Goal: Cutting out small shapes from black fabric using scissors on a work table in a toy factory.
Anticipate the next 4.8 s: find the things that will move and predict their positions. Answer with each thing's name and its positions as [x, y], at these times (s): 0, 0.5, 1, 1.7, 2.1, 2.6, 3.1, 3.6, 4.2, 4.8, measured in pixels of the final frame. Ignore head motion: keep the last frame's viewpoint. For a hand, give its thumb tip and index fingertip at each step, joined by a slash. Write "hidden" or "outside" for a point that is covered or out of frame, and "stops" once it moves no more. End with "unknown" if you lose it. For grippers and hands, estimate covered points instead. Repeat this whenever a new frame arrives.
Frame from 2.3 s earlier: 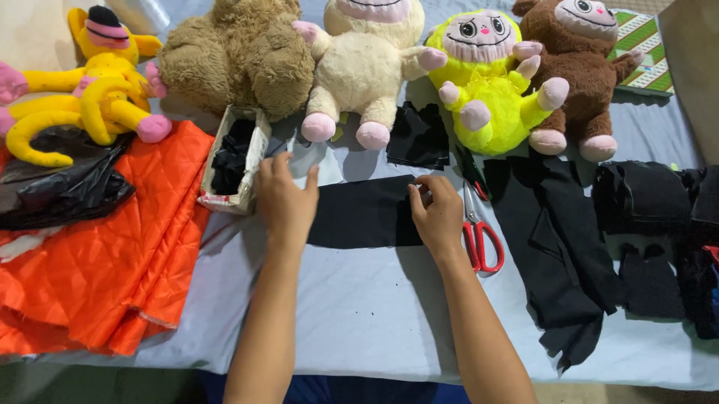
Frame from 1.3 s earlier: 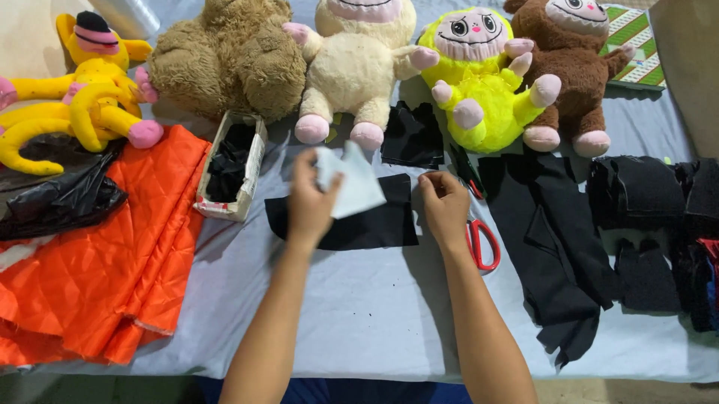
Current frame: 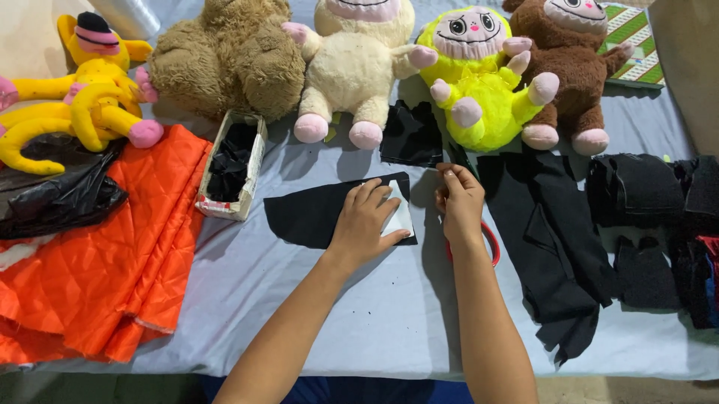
small yellow-green tailor's chalk: [330, 134] [330, 134] [330, 134] hidden hidden [365, 173] [407, 184] [419, 177] stops
left hand: [407, 233]/[398, 204] [405, 233]/[395, 204] [407, 230]/[396, 199] [340, 156]/[341, 139] [335, 150]/[339, 148] [360, 180]/[362, 174] [386, 222]/[382, 199] [391, 235]/[385, 205] [390, 228]/[386, 206] [386, 226]/[386, 205]
right hand: [448, 173]/[437, 168] [446, 174]/[435, 169] [444, 175]/[433, 168] [441, 177]/[431, 171] [440, 179]/[430, 172] [421, 179]/[416, 171] [411, 179]/[412, 178] [425, 170]/[424, 173] stops

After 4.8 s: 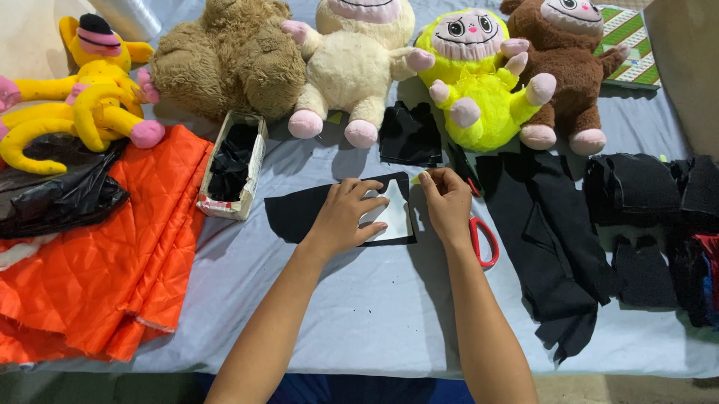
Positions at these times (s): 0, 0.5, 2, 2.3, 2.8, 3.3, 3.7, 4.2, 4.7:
small yellow-green tailor's chalk: [417, 180] [414, 181] [387, 237] [400, 235] [425, 230] [398, 218] [400, 217] [403, 215] [414, 223]
left hand: [386, 225]/[386, 204] [376, 220]/[387, 210] [362, 241]/[383, 209] [360, 241]/[382, 210] [359, 240]/[382, 209] [379, 230]/[381, 212] [397, 232]/[384, 208] [398, 232]/[397, 199] [404, 232]/[398, 198]
right hand: [422, 173]/[421, 176] [422, 177]/[420, 175] [395, 236]/[389, 236] [409, 233]/[405, 234] [432, 227]/[429, 227] [411, 221]/[406, 214] [411, 220]/[407, 215] [410, 219]/[406, 210] [423, 217]/[416, 212]

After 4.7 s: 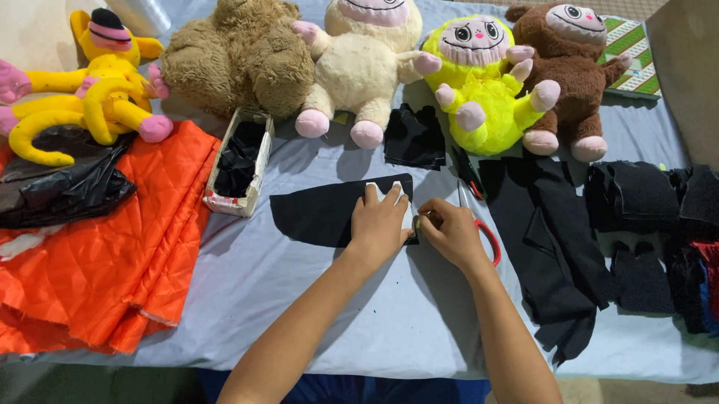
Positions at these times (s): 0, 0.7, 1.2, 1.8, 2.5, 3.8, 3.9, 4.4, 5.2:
small yellow-green tailor's chalk: [418, 223] [413, 227] [415, 226] [417, 229] [417, 196] [406, 193] [407, 197] [405, 190] [418, 175]
left hand: [407, 232]/[402, 199] [405, 232]/[403, 199] [406, 233]/[403, 200] [407, 233]/[402, 199] [409, 232]/[399, 196] [398, 234]/[399, 195] [399, 233]/[399, 196] [393, 235]/[398, 196] [403, 233]/[398, 195]
right hand: [426, 218]/[420, 213] [417, 228]/[416, 225] [419, 224]/[417, 219] [423, 227]/[421, 222] [420, 199]/[423, 194] [411, 199]/[410, 198] [412, 202]/[411, 203] [406, 194]/[409, 197] [422, 177]/[421, 174]

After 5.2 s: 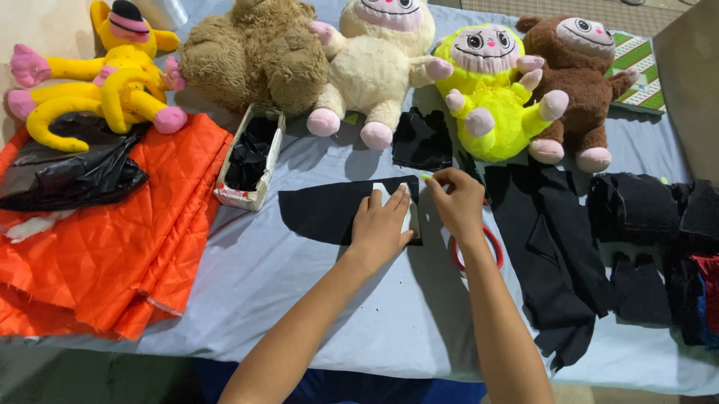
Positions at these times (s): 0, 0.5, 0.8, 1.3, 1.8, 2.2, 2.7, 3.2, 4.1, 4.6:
small yellow-green tailor's chalk: [426, 177] [415, 200] [424, 198] [423, 205] [412, 183] [388, 181] [386, 184] [384, 183] hidden hidden
right hand: [430, 179]/[429, 176] [424, 204]/[417, 199] [432, 201]/[426, 196] [431, 208]/[427, 201] [422, 181]/[412, 175] [394, 178]/[387, 179] [391, 182]/[385, 183] [389, 182]/[381, 181] [398, 180]/[395, 182] [399, 185]/[394, 188]

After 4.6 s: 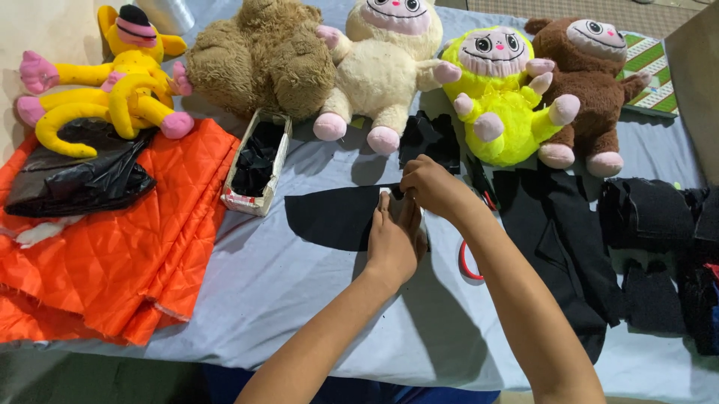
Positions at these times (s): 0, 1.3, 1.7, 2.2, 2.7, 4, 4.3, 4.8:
small yellow-green tailor's chalk: hidden [416, 184] [397, 184] [378, 184] hidden hidden hidden hidden
left hand: [418, 239]/[412, 211] [420, 240]/[414, 209] [414, 241]/[396, 233] [428, 235]/[417, 212] stops
right hand: [407, 190]/[402, 193] [423, 182]/[419, 186] [402, 183]/[396, 182] [386, 186]/[382, 188] [385, 187]/[382, 189] [391, 192]/[383, 191] [383, 196]/[376, 198] [391, 187]/[384, 188]

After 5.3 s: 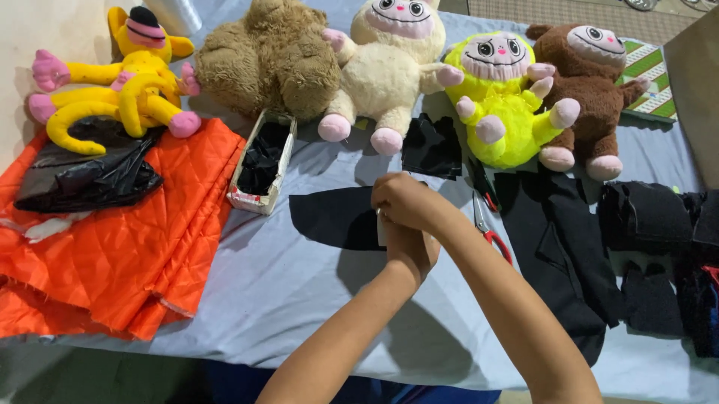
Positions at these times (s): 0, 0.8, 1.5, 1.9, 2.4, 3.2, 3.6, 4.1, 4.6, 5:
white vest-shaped pattern template: [399, 223] [401, 219] [399, 221] [403, 219] [404, 223] [404, 216] [402, 221] [402, 221] [403, 221] [383, 206]
small yellow-green tailor's chalk: hidden hidden hidden [424, 166] [417, 227] [383, 241] [386, 263] [411, 212] [407, 212] [426, 194]
left hand: [424, 236]/[416, 217] [420, 239]/[414, 223] [429, 234]/[418, 212] [430, 235]/[422, 207] [393, 206]/[409, 206] [380, 205]/[397, 207] [382, 208]/[400, 206] [389, 217]/[405, 199] [382, 199]/[374, 184] [369, 203]/[367, 174]
right hand: [379, 209]/[374, 210] [355, 210]/[373, 219] [387, 194]/[380, 196] [433, 163]/[423, 156] [423, 234]/[415, 222] [384, 233]/[381, 227] [384, 256]/[385, 255] [410, 206]/[410, 205] [411, 207]/[411, 205] [432, 191]/[430, 190]

